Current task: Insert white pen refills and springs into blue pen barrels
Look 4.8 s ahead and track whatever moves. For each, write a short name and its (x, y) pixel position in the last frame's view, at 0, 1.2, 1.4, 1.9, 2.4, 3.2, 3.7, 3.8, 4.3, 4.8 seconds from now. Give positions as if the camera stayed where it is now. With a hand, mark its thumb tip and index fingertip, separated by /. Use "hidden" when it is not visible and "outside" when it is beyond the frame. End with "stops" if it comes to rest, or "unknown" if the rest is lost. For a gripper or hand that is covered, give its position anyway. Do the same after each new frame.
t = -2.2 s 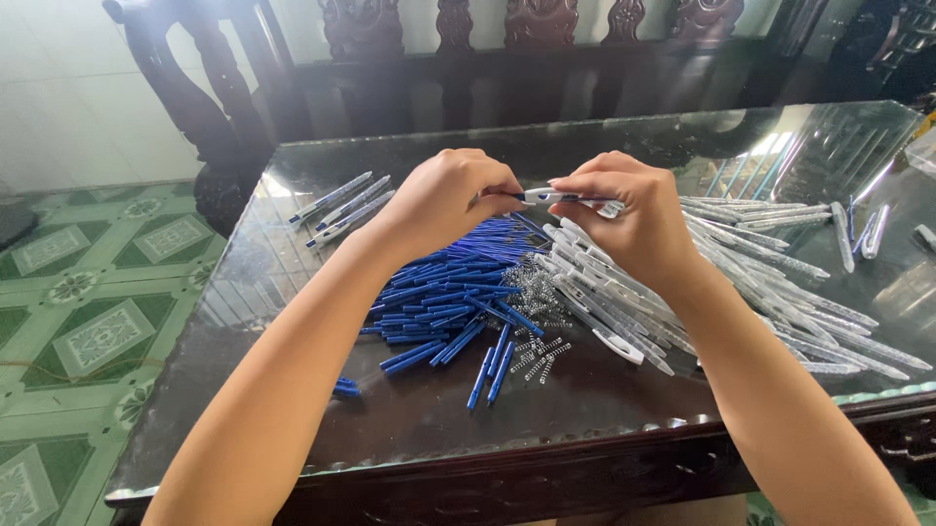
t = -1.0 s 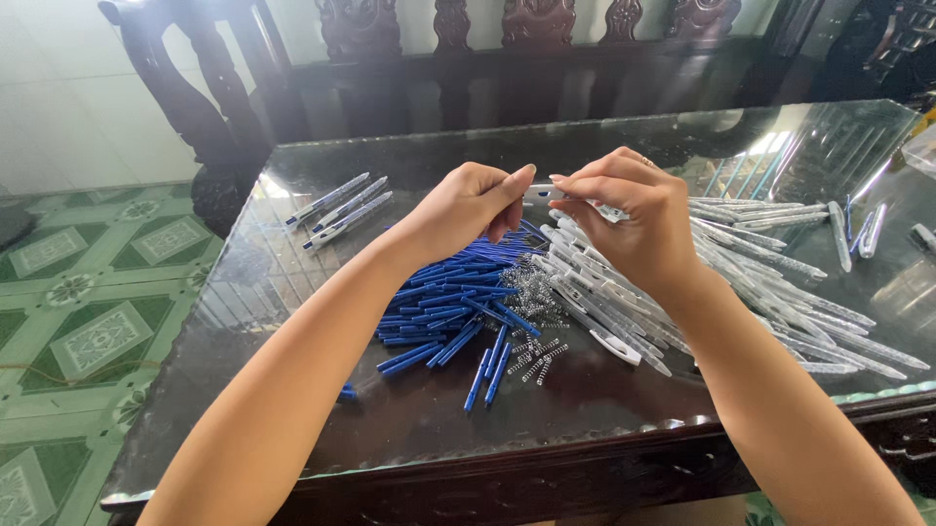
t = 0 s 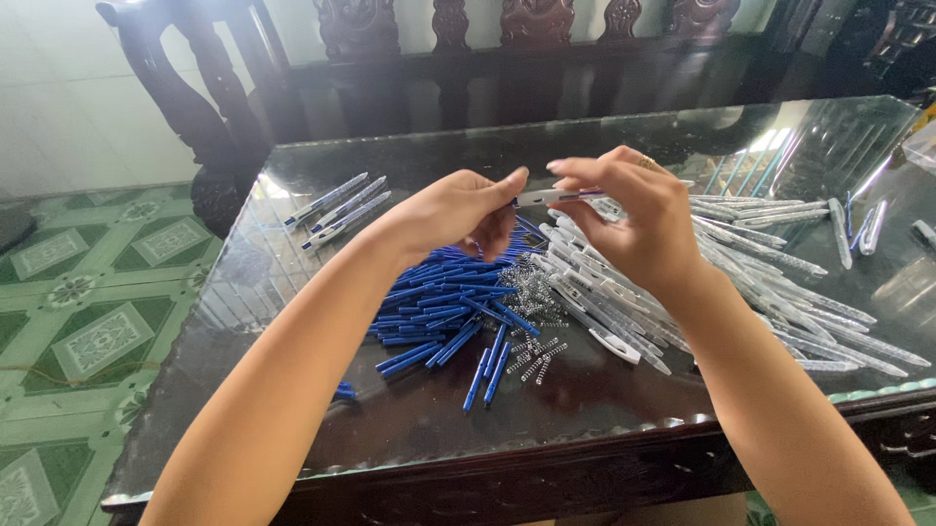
white pen with blue insert: (588, 193) (278, 204) (295, 211) stops
translucent white pen barrel: hidden hidden hidden hidden hidden (580, 187) (589, 175) (587, 181) (578, 216) (573, 226)
small metal spring: hidden hidden hidden hidden hidden hidden (539, 264) (546, 263) (532, 242) (538, 229)
left hand: (523, 167)/(511, 237) (307, 206)/(276, 195) (420, 260)/(422, 249) (535, 306)/(524, 279) (528, 294)/(528, 280) (530, 279)/(537, 255) (532, 270)/(539, 261) (537, 270)/(542, 262) (522, 249)/(527, 249) (529, 235)/(534, 229)
right hand: (552, 197)/(548, 170) (597, 225)/(600, 225) (596, 230)/(604, 223) (591, 229)/(602, 215) (589, 227)/(596, 224) (564, 178)/(558, 173) (576, 171)/(575, 163) (577, 172)/(569, 170) (544, 222)/(540, 222) (542, 244)/(523, 215)

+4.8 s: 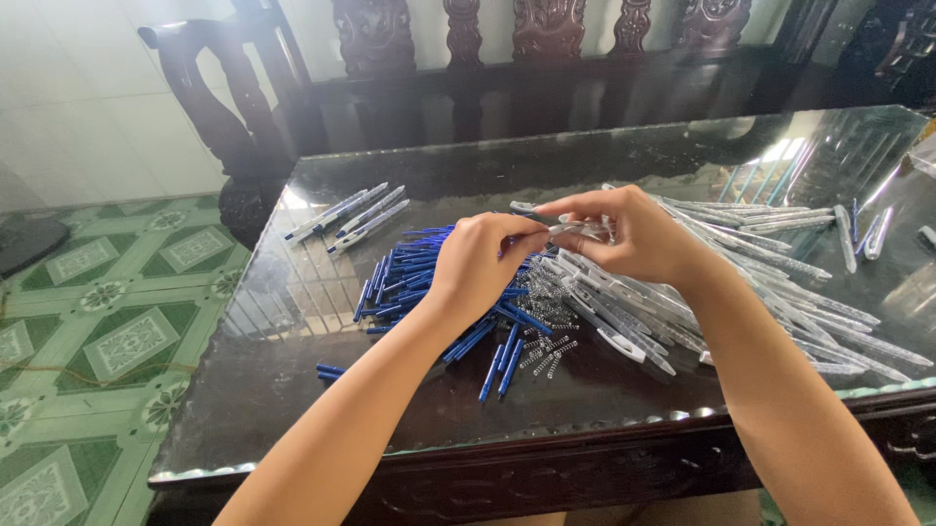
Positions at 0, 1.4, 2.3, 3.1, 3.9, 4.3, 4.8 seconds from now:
translucent white pen barrel: (585, 228) (577, 230) (582, 224) (585, 219) (596, 207) (593, 215) (586, 211)
blue plastic pen tube: hidden hidden hidden hidden (443, 237) (453, 206) (454, 207)
left hand: (543, 237)/(548, 231) (500, 226)/(500, 228) (445, 270)/(434, 264) (453, 259)/(444, 253) (469, 231)/(481, 235) (478, 212)/(489, 205) (483, 207)/(488, 206)
right hand: (556, 245)/(537, 218) (548, 238)/(541, 232) (567, 229)/(567, 237) (564, 222)/(565, 236) (576, 205)/(568, 215) (563, 229)/(557, 231) (557, 222)/(552, 214)

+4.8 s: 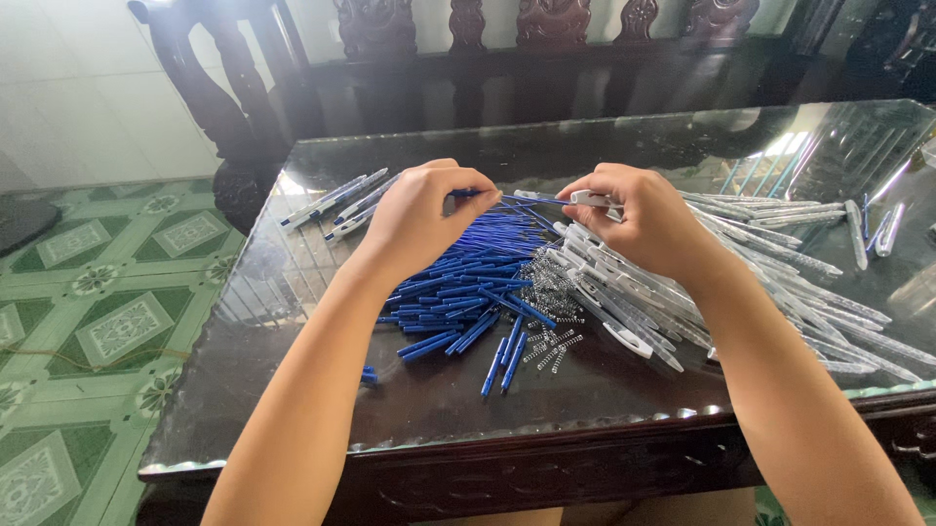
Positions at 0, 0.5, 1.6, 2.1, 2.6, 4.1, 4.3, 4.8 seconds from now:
translucent white pen barrel: (597, 200) (587, 206) (578, 203) (574, 219) (387, 137) (318, 196) stops
blue plastic pen tube: (461, 193) (469, 194) (519, 197) (522, 216) hidden hidden hidden hidden
left hand: (491, 194)/(495, 192) (493, 198)/(500, 197) (508, 197)/(507, 203) (523, 215)/(509, 230) (344, 151)/(337, 154) (534, 254)/(526, 262) (547, 251)/(538, 254) (548, 250)/(551, 245)
right hand: (567, 211)/(561, 203) (565, 225)/(550, 203) (552, 209)/(549, 194) (546, 229)/(539, 214) (592, 197)/(594, 160) (624, 231)/(623, 219) (621, 229)/(620, 216) (592, 178)/(582, 175)

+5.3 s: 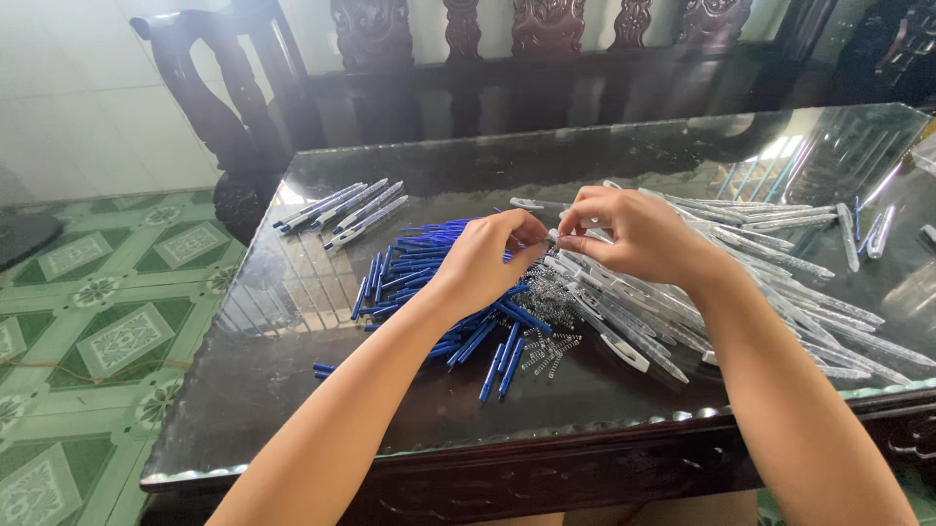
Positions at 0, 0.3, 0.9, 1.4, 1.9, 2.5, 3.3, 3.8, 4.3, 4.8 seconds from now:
translucent white pen barrel: (585, 234) (587, 234) (585, 232) (598, 214) (586, 220) (601, 214) (589, 220) (599, 227) (586, 240) (587, 240)
small metal spring: (551, 241) (546, 254) (554, 248) (554, 265) (549, 216) hidden hidden hidden hidden hidden
left hand: (539, 250)/(543, 237) (539, 269)/(540, 243) (548, 263)/(549, 250) (546, 269)/(541, 270) (538, 218)/(536, 234) (481, 221)/(486, 213) (485, 221)/(487, 223) (443, 298)/(433, 274) (456, 284)/(459, 272) (463, 284)/(465, 274)
right hand: (564, 245)/(570, 243) (565, 244)/(572, 248) (553, 255)/(557, 257) (568, 229)/(564, 223) (562, 240)/(545, 220) (558, 210)/(543, 213) (551, 218)/(547, 205) (566, 224)/(566, 231) (547, 249)/(552, 259) (548, 247)/(554, 257)

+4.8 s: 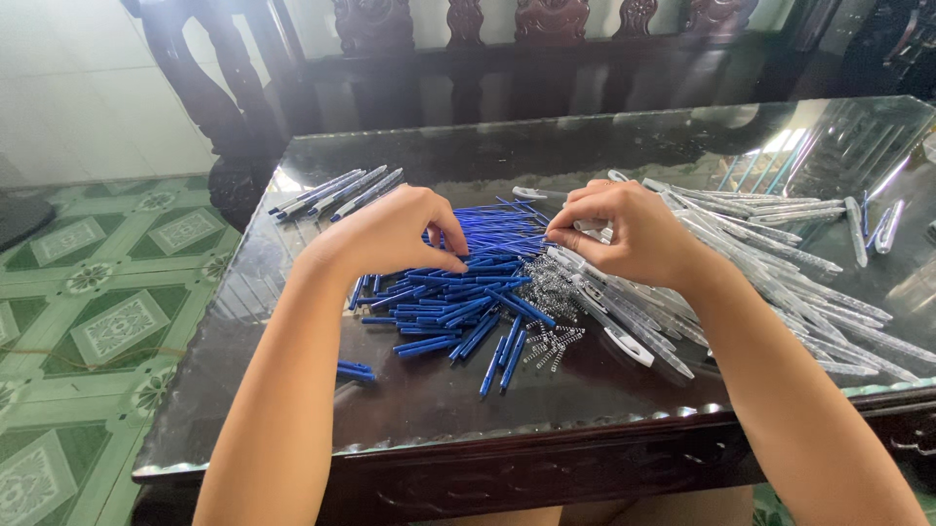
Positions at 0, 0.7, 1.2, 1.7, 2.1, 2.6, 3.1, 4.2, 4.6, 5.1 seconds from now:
translucent white pen barrel: (594, 231) (601, 219) (595, 219) (587, 214) (592, 218) (587, 197) (569, 223) (566, 212) stops
thin blue ink refill: hidden (536, 215) (524, 213) (526, 208) (520, 204) (517, 197) hidden hidden hidden hidden
blue plastic pen tube: hidden (438, 229) (454, 207) (448, 203) (458, 204) (443, 194) hidden (502, 210) (511, 211) hidden
left hand: (465, 274)/(467, 264) (471, 249)/(478, 242) (492, 220)/(504, 213) (487, 213)/(496, 209) (487, 211)/(501, 206) (473, 202)/(487, 199) (539, 198)/(539, 152) (496, 212)/(491, 214) (510, 216)/(499, 223) (513, 218)/(500, 231)
right hand: (554, 237)/(560, 248) (561, 226)/(560, 235) (550, 239)/(550, 234) (554, 232)/(541, 210) (553, 214)/(531, 187) (558, 204)/(553, 186) (537, 227)/(535, 216) (546, 222)/(536, 205) stops

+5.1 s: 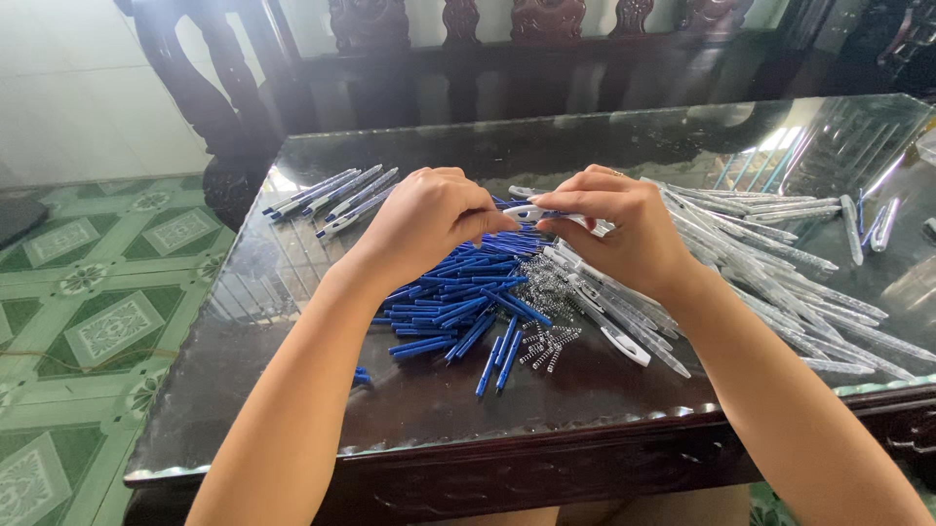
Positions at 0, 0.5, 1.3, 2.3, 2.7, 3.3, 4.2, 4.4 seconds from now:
translucent white pen barrel: (562, 215) (556, 217) (334, 196) stops
translucent white pen barrel: hidden hidden hidden (670, 175) (607, 202) (594, 221) (606, 201) (606, 203)
small metal spring: hidden hidden hidden hidden (553, 245) (546, 205) hidden hidden
left hand: (509, 218)/(497, 231) (509, 225)/(512, 214) (324, 199)/(304, 190) (541, 256)/(531, 264) (543, 259)/(547, 235) (539, 210)/(540, 192) (462, 234)/(458, 232) (457, 230)/(454, 230)
right hand: (539, 218)/(533, 206) (535, 224)/(523, 208) (642, 210)/(671, 181) (668, 176)/(677, 183) (590, 207)/(580, 205) (567, 231)/(561, 229) (600, 166)/(616, 215) (603, 177)/(614, 219)

